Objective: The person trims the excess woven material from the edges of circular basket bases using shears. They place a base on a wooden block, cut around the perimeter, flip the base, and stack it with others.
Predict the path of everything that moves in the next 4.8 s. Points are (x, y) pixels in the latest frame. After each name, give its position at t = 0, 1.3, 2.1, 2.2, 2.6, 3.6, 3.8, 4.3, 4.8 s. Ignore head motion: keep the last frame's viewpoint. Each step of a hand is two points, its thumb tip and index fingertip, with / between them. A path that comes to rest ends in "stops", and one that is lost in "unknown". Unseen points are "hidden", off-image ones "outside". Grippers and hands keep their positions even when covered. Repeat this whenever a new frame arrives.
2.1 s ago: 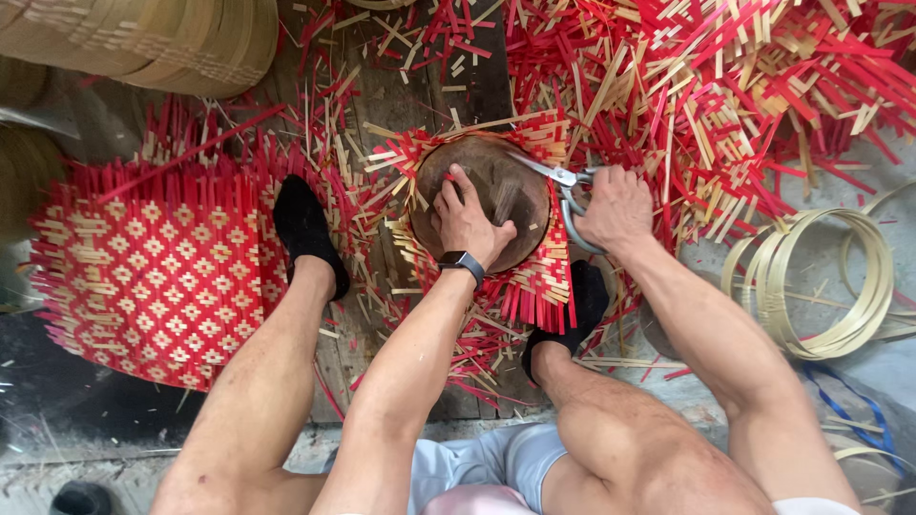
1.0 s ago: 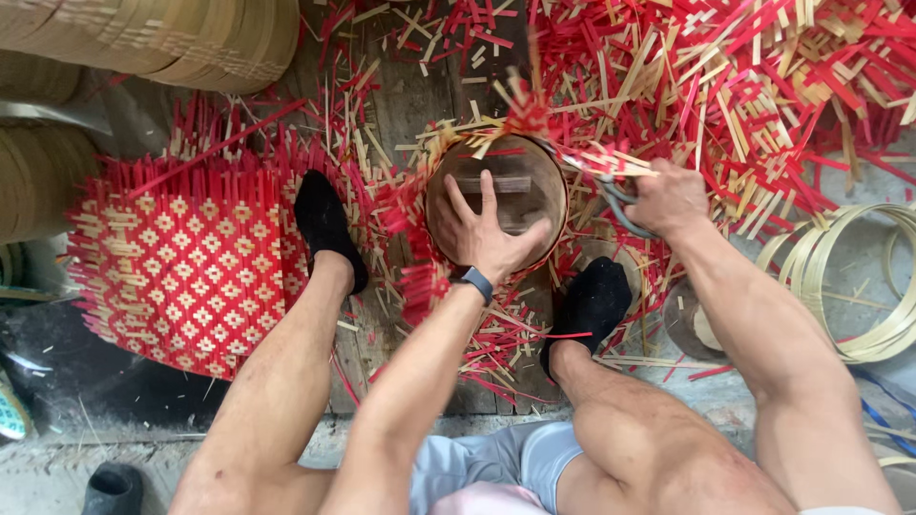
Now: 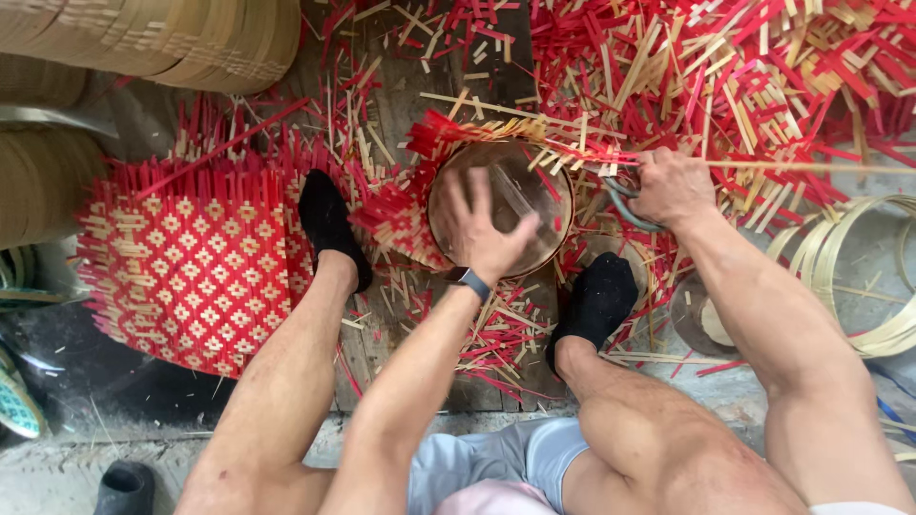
metal shears: (615, 175) (613, 177) (589, 153) (583, 151) (574, 163) (571, 161) (578, 160) (752, 110) (744, 118)
round red woven basket: (499, 206) (505, 211) (511, 208) (509, 211) (509, 218) (499, 217) (498, 219) (505, 217) (515, 218)
round wooden mold block: (499, 206) (505, 211) (511, 208) (509, 211) (509, 218) (499, 217) (498, 219) (505, 217) (515, 218)
ragged red woven offcut: hidden hidden (633, 192) (642, 196) (649, 222) (624, 264) (614, 245) (809, 71) hidden
left hand: (532, 218)/(475, 163) (516, 253)/(541, 189) (561, 229)/(518, 168) (556, 236)/(520, 173) (551, 256)/(534, 186) (548, 233)/(493, 179) (548, 244)/(502, 181) (523, 197)/(501, 153) (525, 161)/(523, 144)
right hand: (632, 188)/(651, 169) (611, 171)/(626, 162) (605, 166)/(626, 155) (602, 157)/(625, 145) (606, 157)/(618, 132) (584, 177)/(599, 146) (600, 177)/(634, 172) (708, 154)/(787, 126) (571, 210)/(578, 209)

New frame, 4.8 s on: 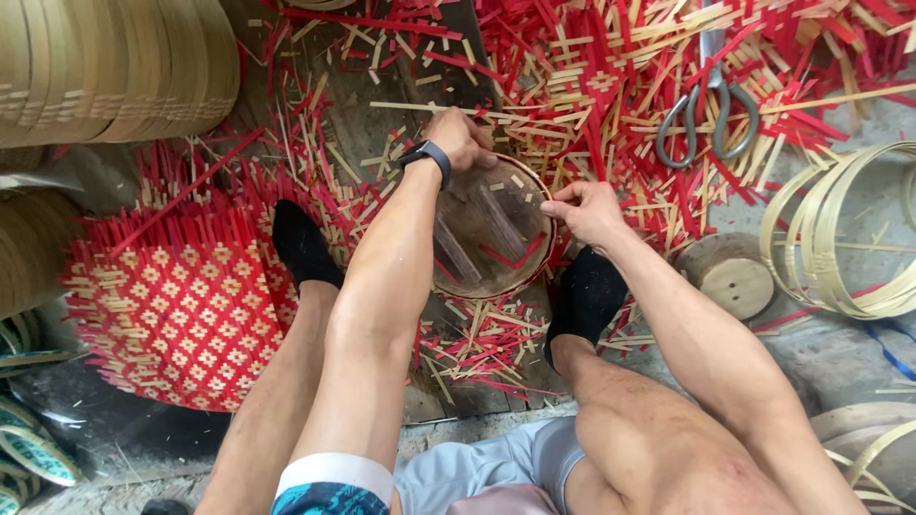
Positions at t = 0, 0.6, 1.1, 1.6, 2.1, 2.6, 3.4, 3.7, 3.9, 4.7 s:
round red woven basket: (484, 226) (477, 229) (482, 201) (485, 203) (477, 184) (350, 170) (444, 204) (445, 178) (465, 160) outside
round wooden mold block: (484, 226) (477, 229) (481, 202) (485, 204) (494, 208) (534, 222) (481, 206) (463, 200) (452, 197) (452, 197)
left hand: (489, 163)/(485, 145) (417, 200)/(409, 193) (447, 260)/(438, 252) (459, 268)/(455, 263) (456, 238)/(429, 209) (247, 186)/(301, 193) (541, 212)/(515, 191) (505, 253)/(501, 225) (456, 258)/(471, 228) outside
right hand: (544, 207)/(554, 204) (537, 235)/(542, 229) (555, 217)/(558, 204) (551, 217)/(559, 211) (468, 235)/(489, 181) (575, 223)/(542, 207) (544, 256)/(550, 252) stops

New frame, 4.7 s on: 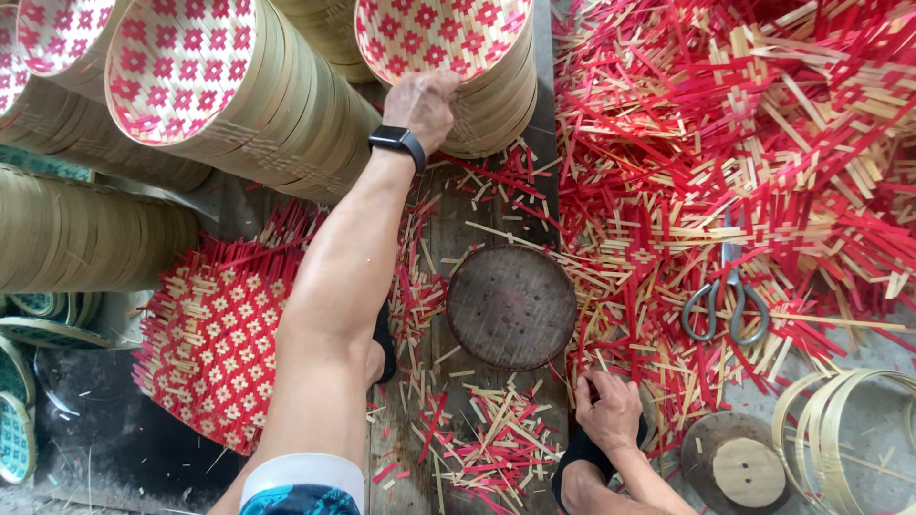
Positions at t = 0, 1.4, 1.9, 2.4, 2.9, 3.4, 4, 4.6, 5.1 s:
round red woven basket: (444, 23) (437, 38) (431, 38) (421, 43) (380, 140) stops
square red woven mat: (222, 340) (222, 340) (222, 340) (222, 340) (222, 340) (247, 343) (382, 292) (530, 318) (527, 297)
left hand: (434, 91)/(449, 90) (382, 48)/(346, 37) (378, 48)/(374, 60) (375, 53)/(372, 67) (364, 203)/(345, 173) (337, 365)/(295, 349) (342, 392)/(344, 382) (462, 324)/(440, 307) (452, 317)/(442, 315)
right hand: (581, 381)/(583, 378) (587, 135)/(593, 118) unknown

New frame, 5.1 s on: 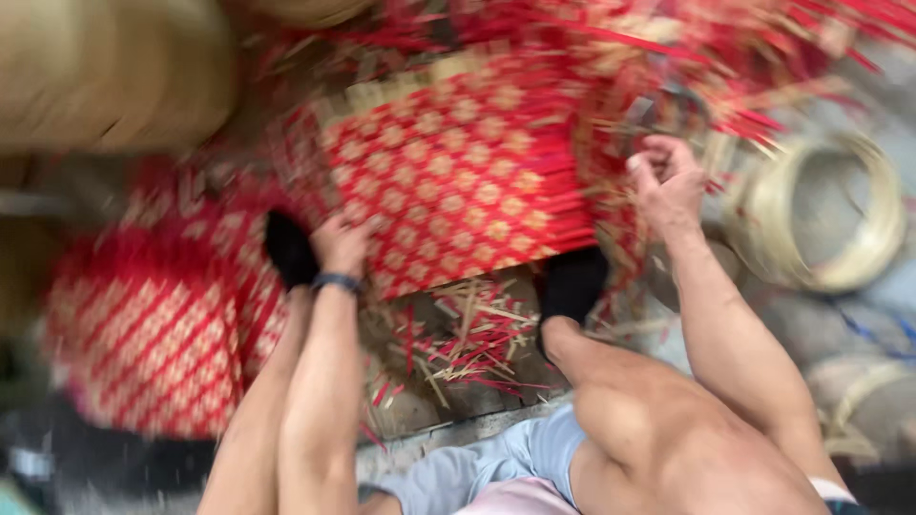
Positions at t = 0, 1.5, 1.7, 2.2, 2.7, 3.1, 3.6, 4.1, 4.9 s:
thin bamboo hoop: hidden (533, 409) (516, 417) (399, 234) (434, 276) (399, 232) (414, 164) (441, 200) (444, 178)
left hand: (376, 219)/(364, 221) (314, 203)/(414, 234) (308, 205)/(372, 287) (198, 209)/(257, 215) (220, 199)/(248, 253) (208, 197)/(246, 244) (297, 185)/(309, 170) (372, 217)/(361, 209) (382, 204)/(360, 185)
right hand: (635, 164)/(653, 144) (399, 329)/(394, 318) (387, 321)/(372, 320) (554, 139)/(524, 88) (533, 172)/(494, 146) (529, 164)/(494, 107) (516, 137)/(511, 90) (514, 175)/(512, 147) (508, 144)/(517, 133)

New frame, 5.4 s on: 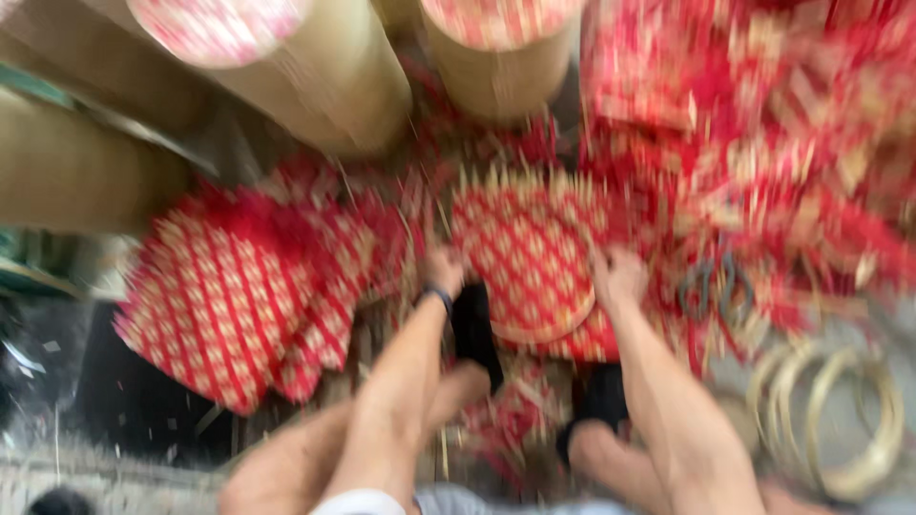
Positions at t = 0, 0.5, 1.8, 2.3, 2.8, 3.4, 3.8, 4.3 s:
square red woven mat: (532, 266) (532, 266) (546, 275) (543, 282) (544, 280) (544, 287) (548, 309) (528, 308)
thin bamboo hoop: (530, 275) (529, 280) (542, 288) (538, 293) (541, 291) (545, 296) (548, 315) (528, 311)
left hand: (465, 261)/(460, 259) (468, 271)/(462, 269) (525, 223)/(527, 219) (528, 222)/(527, 221) (529, 225)/(529, 223) (527, 228)/(530, 226) (532, 244)/(538, 240) (528, 232)/(519, 239)
right hand: (592, 253)/(601, 257) (587, 263)/(596, 263) (528, 357)/(507, 296) (530, 355)/(506, 299) (507, 368)/(512, 304) (519, 309)/(523, 286) (568, 242)/(566, 240) (567, 235)/(570, 255)

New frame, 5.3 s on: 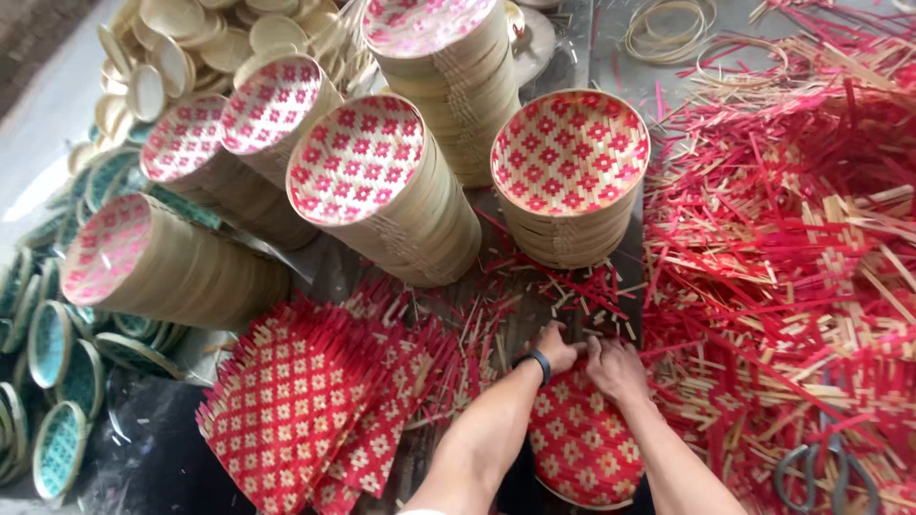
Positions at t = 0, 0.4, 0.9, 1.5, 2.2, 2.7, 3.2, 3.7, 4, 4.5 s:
round wooden mold block: hidden hidden hidden hidden hidden hidden hidden (586, 417) (588, 408) (603, 424)
square red woven mat: (584, 432) (579, 429) (579, 428) (589, 425) (589, 392) (578, 418) (591, 394) (578, 417) (590, 410) (606, 422)
thin bamboo hoop: (584, 435) (579, 431) (579, 430) (589, 428) (589, 395) (577, 421) (585, 416) (573, 421) (585, 410) (598, 427)
left hand: (586, 347)/(558, 328) (561, 347)/(545, 336) (540, 357)/(534, 363) (520, 376)/(522, 393) (525, 406)/(507, 395) (514, 386)/(508, 386) (486, 372)/(503, 370) (497, 389)/(491, 384) (509, 395)/(502, 388) (532, 390)/(512, 372)
right hand: (593, 341)/(596, 344) (573, 338)/(589, 340) (554, 348)/(586, 338) (526, 360)/(572, 356) (736, 398)/(757, 390) (661, 473)/(676, 465) (693, 436)/(671, 431) (649, 439)/(680, 417) (547, 443)/(596, 383) (567, 454)/(597, 390)

